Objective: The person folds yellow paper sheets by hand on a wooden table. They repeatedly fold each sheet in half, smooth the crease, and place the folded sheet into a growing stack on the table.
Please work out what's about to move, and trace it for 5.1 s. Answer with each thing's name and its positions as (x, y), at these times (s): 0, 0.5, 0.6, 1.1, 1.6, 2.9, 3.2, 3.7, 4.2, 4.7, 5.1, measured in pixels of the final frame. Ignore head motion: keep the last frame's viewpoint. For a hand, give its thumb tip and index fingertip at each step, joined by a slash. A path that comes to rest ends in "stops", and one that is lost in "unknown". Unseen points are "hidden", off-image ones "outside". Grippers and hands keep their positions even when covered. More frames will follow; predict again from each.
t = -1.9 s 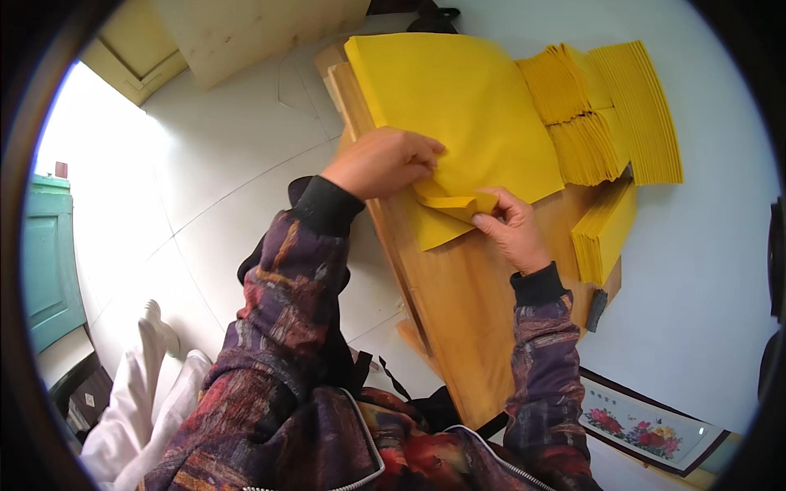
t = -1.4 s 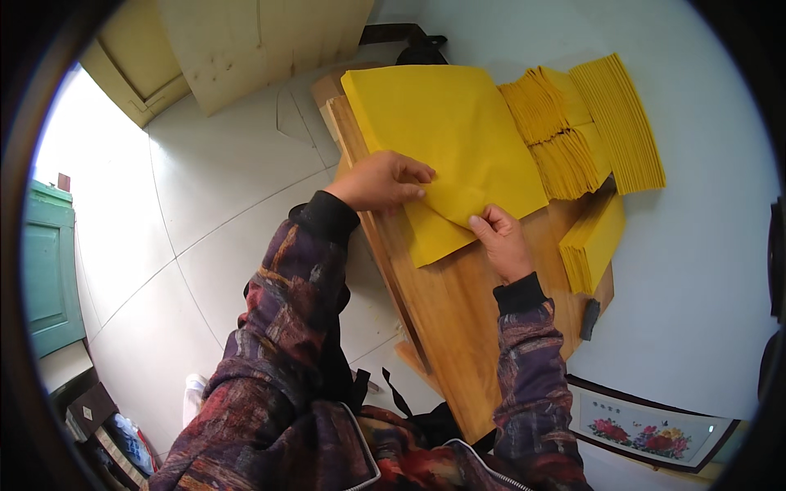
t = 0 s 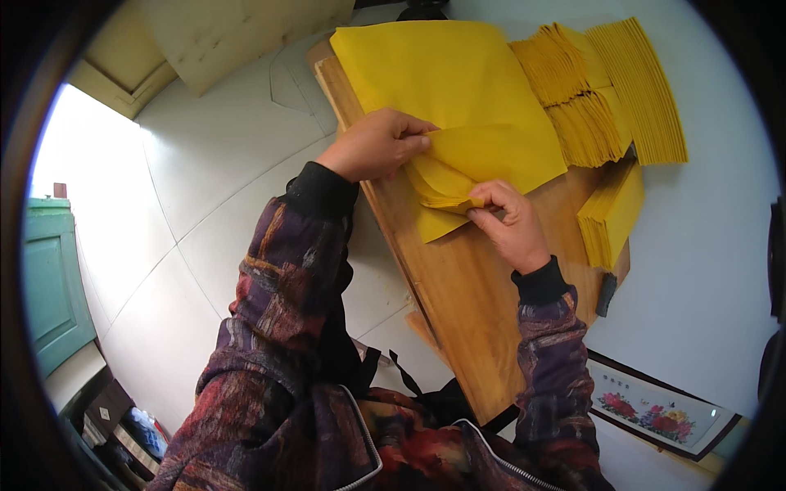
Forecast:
left hand: (426, 142)/(434, 136) (416, 158)/(429, 137) (424, 151)/(433, 136) (426, 143)/(428, 140) (404, 158)/(429, 135) (420, 149)/(427, 135) stops
right hand: (474, 214)/(475, 202) (472, 209)/(474, 191) (470, 211)/(481, 181) (468, 218)/(474, 211) (472, 212)/(482, 206) (504, 170)/(495, 181) (487, 184)/(485, 182) (462, 239)/(463, 219) (468, 218)/(473, 215) (486, 188)/(489, 202) (497, 194)/(504, 187)

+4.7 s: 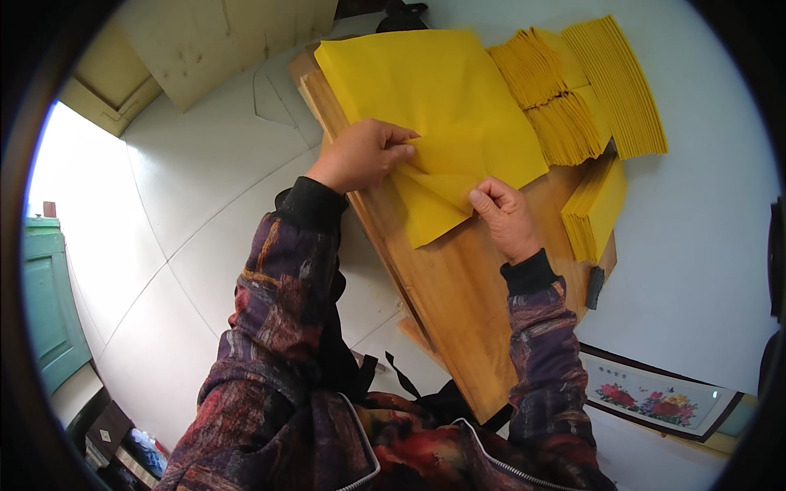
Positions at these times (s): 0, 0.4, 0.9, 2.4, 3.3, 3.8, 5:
bunch of large yellow paper sheets: (432, 120) (434, 120) (432, 121) (432, 122) (432, 122) (432, 123) (449, 118)
left hand: (413, 154)/(412, 144) (407, 155)/(412, 141) (412, 153)/(412, 140) (413, 153)/(413, 142) (412, 160)/(418, 144) (410, 157)/(412, 141) (370, 142)/(377, 137)
right hand: (470, 192)/(474, 206) (481, 198)/(487, 190) (460, 220)/(458, 212) (460, 220)/(461, 214) (484, 175)/(486, 184) (460, 223)/(460, 215) (569, 289)/(567, 293)

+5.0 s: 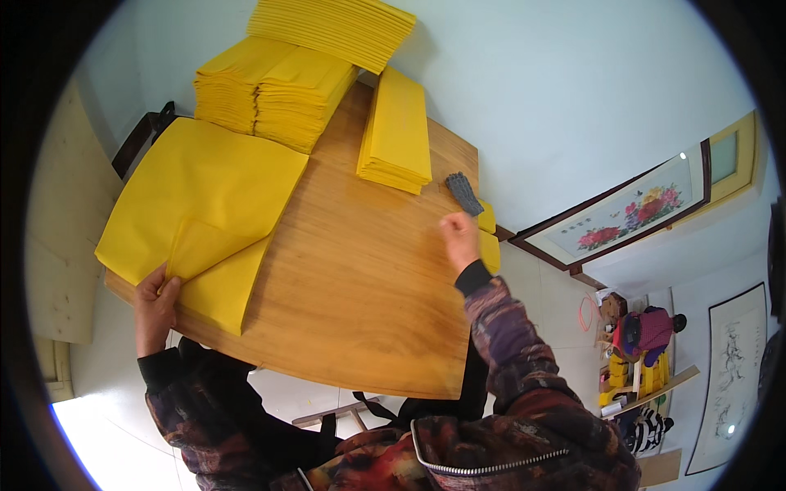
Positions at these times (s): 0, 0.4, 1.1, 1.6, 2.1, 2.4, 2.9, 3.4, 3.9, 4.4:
bunch of large yellow paper sheets: (206, 203) (199, 210) (180, 231) stops
left hand: (172, 281)/(177, 269) (175, 282)/(175, 292) (191, 267)/(191, 254) stops
right hand: (440, 219)/(443, 224) (465, 205)/(469, 209) (265, 287)/(248, 285) (266, 282)/(263, 274) (256, 268)/(262, 262) (236, 248)/(240, 244) (240, 227)/(241, 217) (269, 286)/(256, 285) (261, 285)/(260, 278) (251, 263)/(254, 259)

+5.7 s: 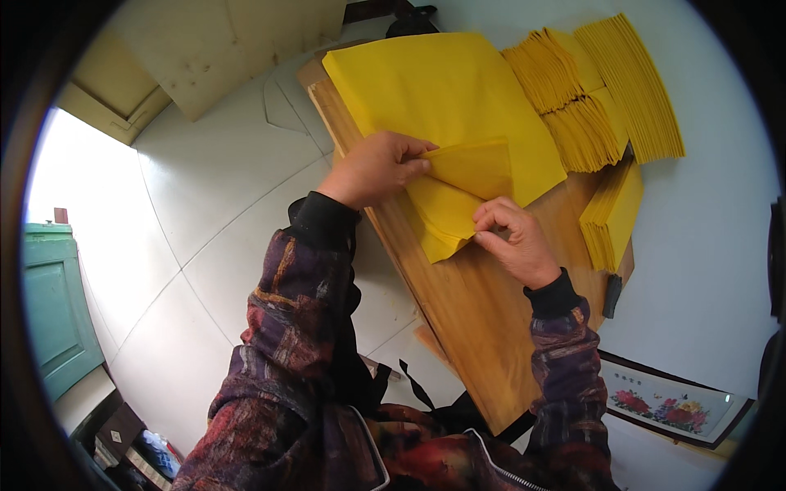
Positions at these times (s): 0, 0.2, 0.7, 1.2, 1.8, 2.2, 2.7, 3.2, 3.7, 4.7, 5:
bunch of large yellow paper sheets: (446, 128) (444, 126) (448, 122) (447, 127) (447, 127) (447, 124) (470, 119) (460, 121) (451, 126) stops
left hand: (426, 164)/(429, 152) (425, 166)/(429, 153) (430, 173)/(432, 155) (425, 166)/(427, 152) (426, 166)/(428, 155) (428, 173)/(430, 154) (402, 157)/(411, 140) (417, 168)/(419, 151) (423, 166)/(425, 152) (422, 168)/(428, 155) (423, 172)/(426, 158)
right hand: (480, 235)/(483, 231) (484, 230)/(489, 230) (509, 173)/(513, 176) (474, 239)/(476, 231) (485, 227)/(490, 228) (500, 182)/(502, 187) (566, 265)/(564, 274) (607, 299)/(606, 305) (474, 253)/(471, 235) (482, 228)/(484, 225) (495, 203)/(502, 204)

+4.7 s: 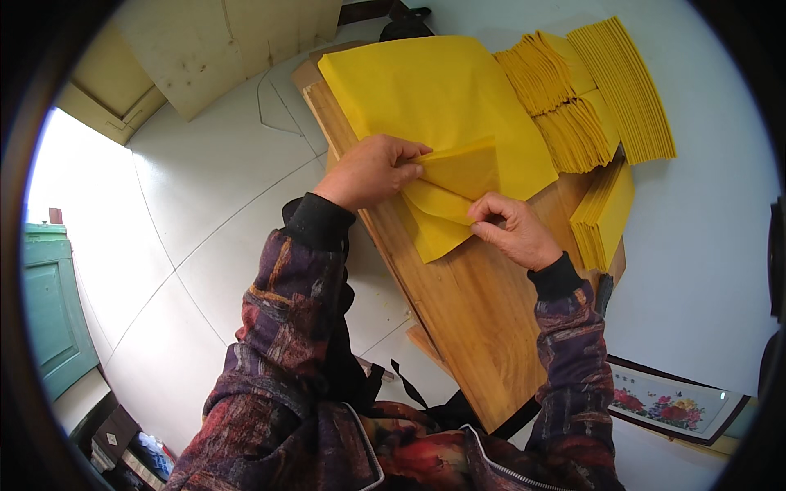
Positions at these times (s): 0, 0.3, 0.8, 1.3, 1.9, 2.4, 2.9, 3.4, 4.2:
right hand: (475, 228)/(478, 225) (489, 203)/(495, 204) (481, 233)/(482, 220) (471, 235)/(473, 229) (481, 212)/(486, 219) (499, 201)/(504, 189) (474, 237)/(473, 232) (478, 222)/(481, 224) (469, 246)/(466, 234)

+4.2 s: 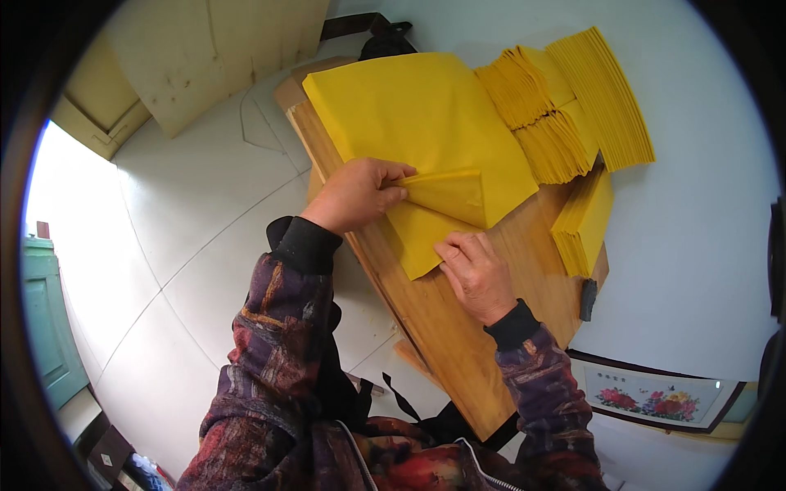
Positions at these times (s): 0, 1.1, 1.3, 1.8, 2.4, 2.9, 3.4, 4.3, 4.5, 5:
bunch of large yellow paper sheets: (422, 144) (419, 146) (419, 146) (421, 141) (441, 138) (438, 134) (427, 144) (418, 147) stops
left hand: (398, 194)/(405, 177) (399, 190)/(407, 174) (400, 189)/(405, 175) (400, 189)/(406, 175) (387, 187)/(395, 169) (388, 187)/(390, 172) (397, 187)/(402, 174) stops
right hand: (451, 261)/(448, 250) (450, 252)/(452, 249) (450, 253)/(455, 248) (466, 219)/(472, 225) (515, 255)/(516, 254) (576, 308)/(578, 307) (508, 295)/(511, 286) (461, 246)/(457, 240) (461, 245)/(459, 238) (460, 237)/(469, 239)

